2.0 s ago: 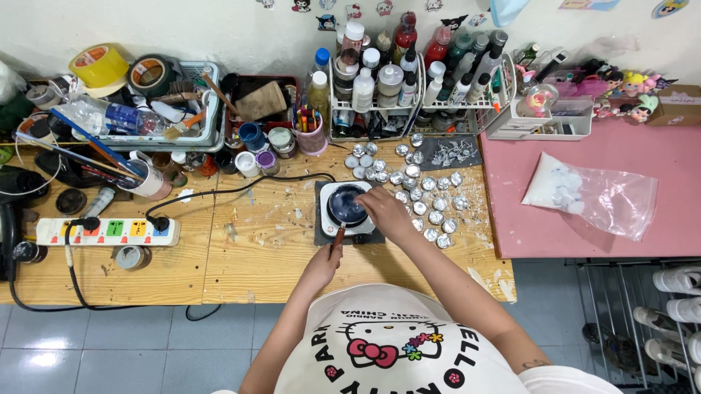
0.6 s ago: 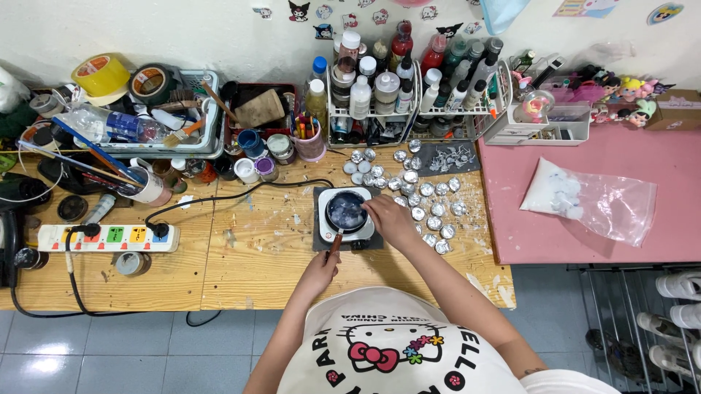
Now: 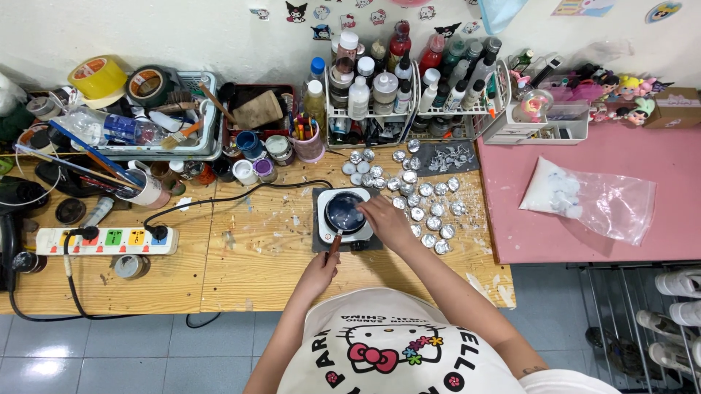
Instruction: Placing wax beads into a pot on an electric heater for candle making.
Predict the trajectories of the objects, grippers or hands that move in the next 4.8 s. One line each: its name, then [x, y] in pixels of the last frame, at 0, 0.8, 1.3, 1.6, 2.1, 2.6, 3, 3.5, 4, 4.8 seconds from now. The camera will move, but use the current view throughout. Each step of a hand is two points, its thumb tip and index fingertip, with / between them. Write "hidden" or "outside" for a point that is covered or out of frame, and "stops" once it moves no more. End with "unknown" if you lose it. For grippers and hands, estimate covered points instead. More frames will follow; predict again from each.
small dark stirring spoon: [354, 207] [353, 209] [354, 210] [352, 214] [353, 214] [352, 221] [364, 210] [368, 216] stops
left hand: [337, 254]/[337, 264] [338, 254]/[338, 264] [337, 252]/[334, 257] [330, 249]/[324, 251] [319, 244]/[312, 241] [314, 241]/[308, 240] [313, 241]/[309, 238] [316, 242]/[306, 249] stops
right hand: [361, 209]/[363, 207] [361, 208]/[365, 207] [363, 212]/[363, 209] [361, 216]/[360, 211] [362, 219]/[361, 213] [362, 231]/[356, 221] [374, 211]/[373, 206] [380, 217]/[385, 215] [381, 223]/[380, 235] [379, 223]/[383, 230]

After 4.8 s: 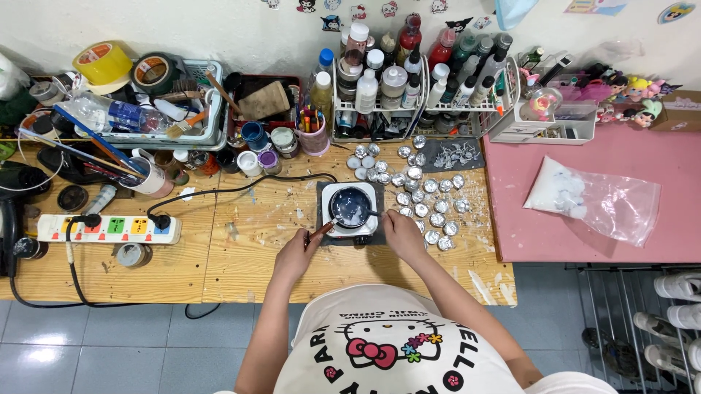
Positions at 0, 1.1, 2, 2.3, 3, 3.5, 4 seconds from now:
small dark stirring spoon: [371, 213] [364, 208] [364, 211] [364, 203] [357, 208] [361, 210] [365, 204]
right hand: [383, 216]/[386, 224] [375, 217]/[372, 210] [372, 212]/[371, 207] [380, 203]/[376, 202] [370, 215]/[364, 207] [373, 221]/[366, 211] [381, 204]/[376, 204]

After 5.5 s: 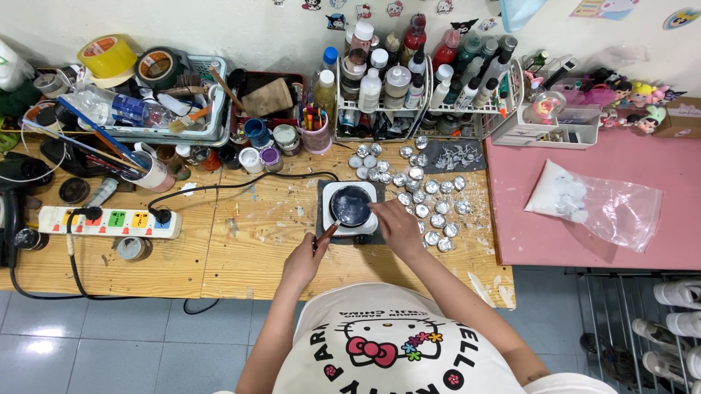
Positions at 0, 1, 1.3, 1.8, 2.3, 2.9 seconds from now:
right hand: [379, 210]/[375, 204] [376, 221]/[369, 214] [371, 215]/[361, 206] [373, 209]/[367, 200] [374, 212]/[368, 206] [366, 210]/[366, 207]

